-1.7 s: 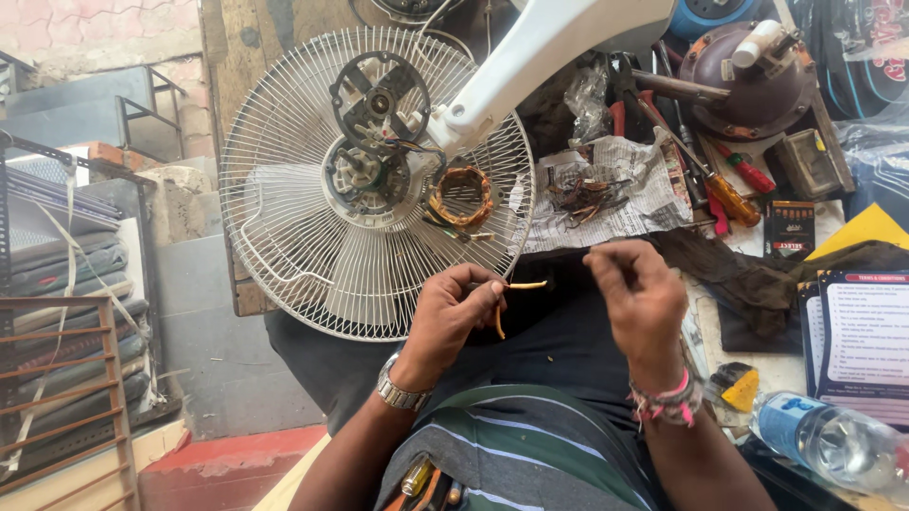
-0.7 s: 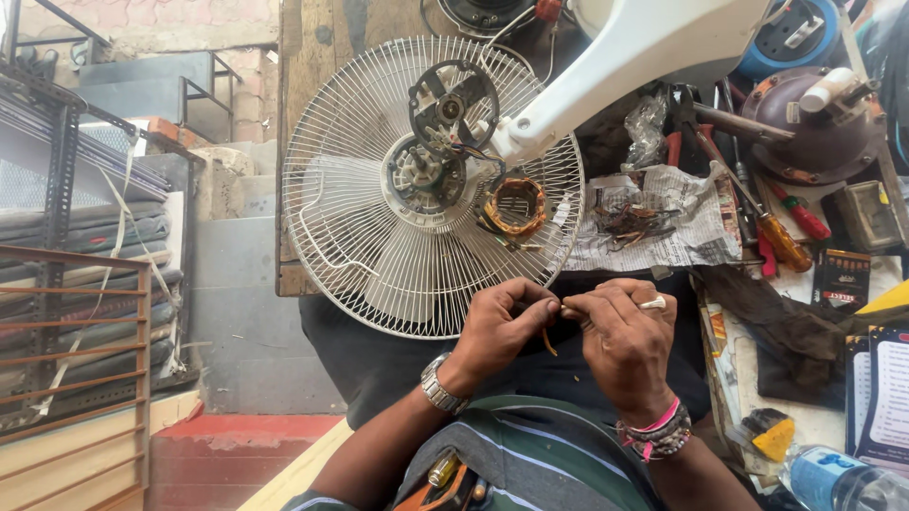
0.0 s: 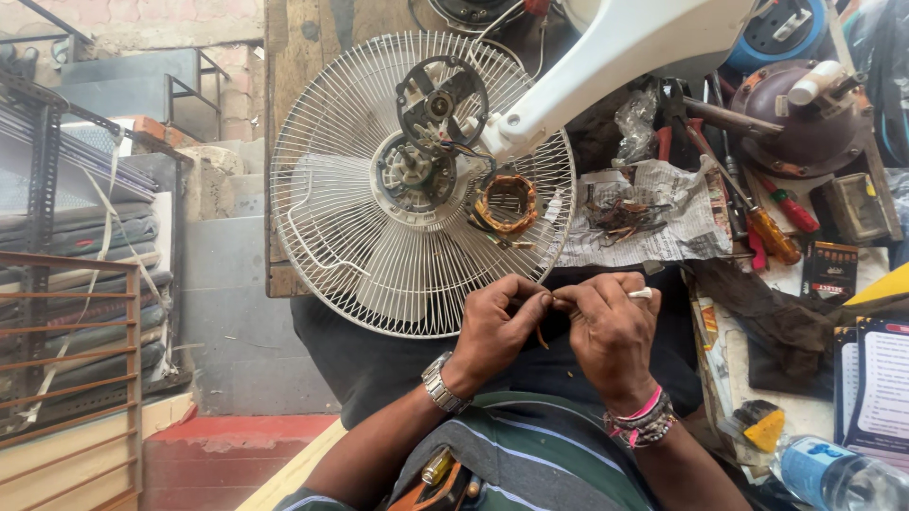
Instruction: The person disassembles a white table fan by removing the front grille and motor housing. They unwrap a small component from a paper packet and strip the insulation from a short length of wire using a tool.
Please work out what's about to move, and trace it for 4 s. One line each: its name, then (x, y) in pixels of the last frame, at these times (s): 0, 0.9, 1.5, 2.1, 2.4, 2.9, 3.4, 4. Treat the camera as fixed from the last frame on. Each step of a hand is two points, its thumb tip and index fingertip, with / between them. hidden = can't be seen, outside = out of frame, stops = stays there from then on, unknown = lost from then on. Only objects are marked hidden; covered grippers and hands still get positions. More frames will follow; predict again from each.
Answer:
short wire with yellow-sleeved end: (541, 319) (512, 309) (509, 313) (524, 305) (541, 304) stops
left hand: (547, 298)/(547, 297) (509, 284)/(515, 286) (509, 290)/(513, 292) (524, 284)/(528, 287) (541, 287)/(546, 290) (544, 288)/(545, 282) (541, 292)/(544, 291) (551, 309)/(549, 301)
right hand: (564, 301)/(561, 294) (625, 278)/(626, 268) (581, 361)/(579, 344) (581, 320)/(575, 304) (571, 302)/(575, 282) (568, 305)/(571, 287) (568, 297)/(564, 287) (568, 293)/(564, 290)

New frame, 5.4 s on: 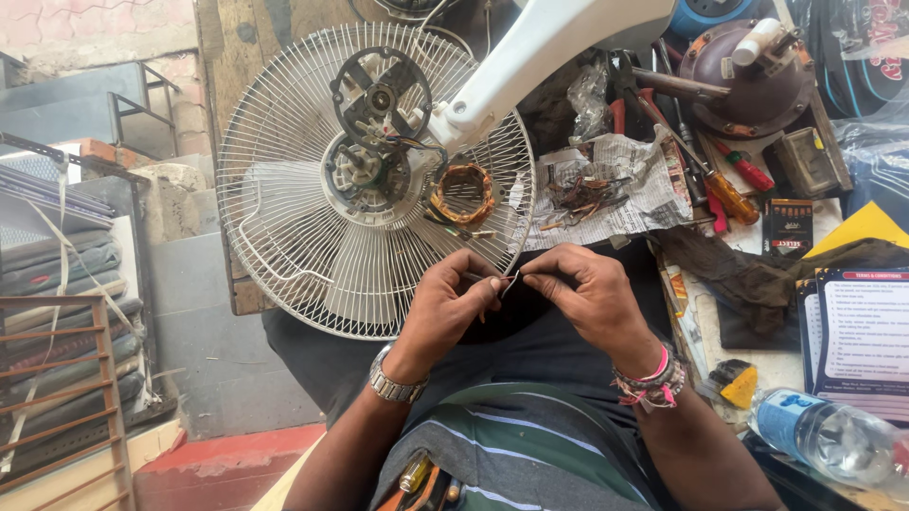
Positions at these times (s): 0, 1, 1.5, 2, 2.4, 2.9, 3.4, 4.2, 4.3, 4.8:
short wire with yellow-sleeved end: (506, 287) (488, 285) (500, 288) (490, 292) (506, 317) (516, 308) (484, 296) (476, 299) (479, 300) (499, 288)
left hand: (499, 283)/(499, 279) (492, 271)/(485, 263) (508, 286)/(499, 279) (495, 279)/(487, 271) (507, 316)/(501, 305) (511, 309)/(508, 301) (488, 294)/(480, 285) (473, 283)/(467, 275) (477, 279)/(472, 269) (499, 277)/(500, 273)
right hand: (529, 282)/(525, 271) (542, 280)/(540, 275) (543, 279)/(538, 278) (546, 289)/(539, 287) (558, 276)/(559, 273) (563, 272)/(559, 279) (662, 207)/(665, 208) (624, 156)/(613, 143) (609, 171)/(602, 157) (510, 286)/(506, 280)

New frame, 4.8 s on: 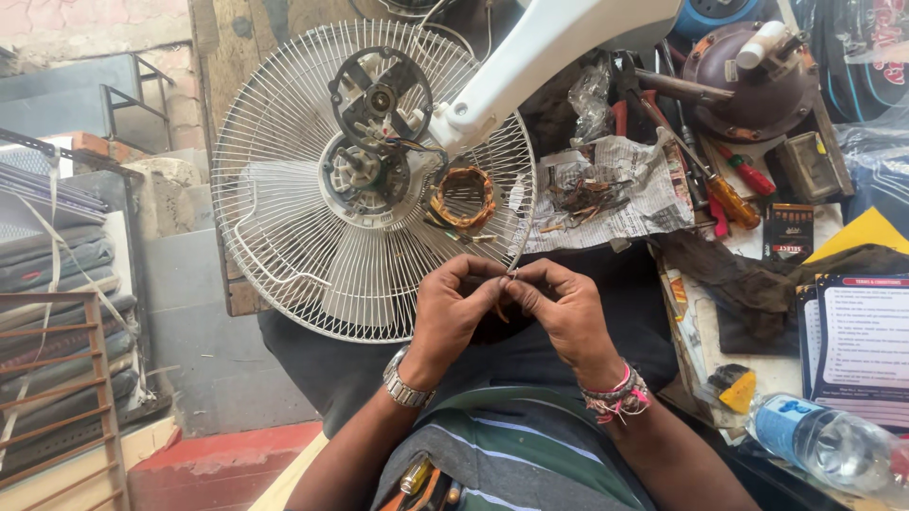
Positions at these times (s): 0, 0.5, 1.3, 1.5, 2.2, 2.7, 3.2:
short wire with yellow-sleeved end: (503, 290) (512, 283) (485, 293) (478, 291) (496, 297) (496, 298) (485, 299)
red-handled wire cutters: (629, 97) (629, 97) (629, 97) (629, 97) (628, 98) (707, 32) (821, 41)
left hand: (503, 278)/(504, 274) (503, 281)/(505, 274) (488, 275)/(490, 267) (481, 273)/(483, 266) (495, 280)/(498, 274) (497, 280)/(499, 278) (484, 280)/(487, 276)
right hand: (513, 287)/(509, 281) (535, 283)/(527, 267) (641, 427)/(630, 416) (728, 176)/(734, 150) (646, 105)/(662, 100) (708, 47)/(719, 35) outside

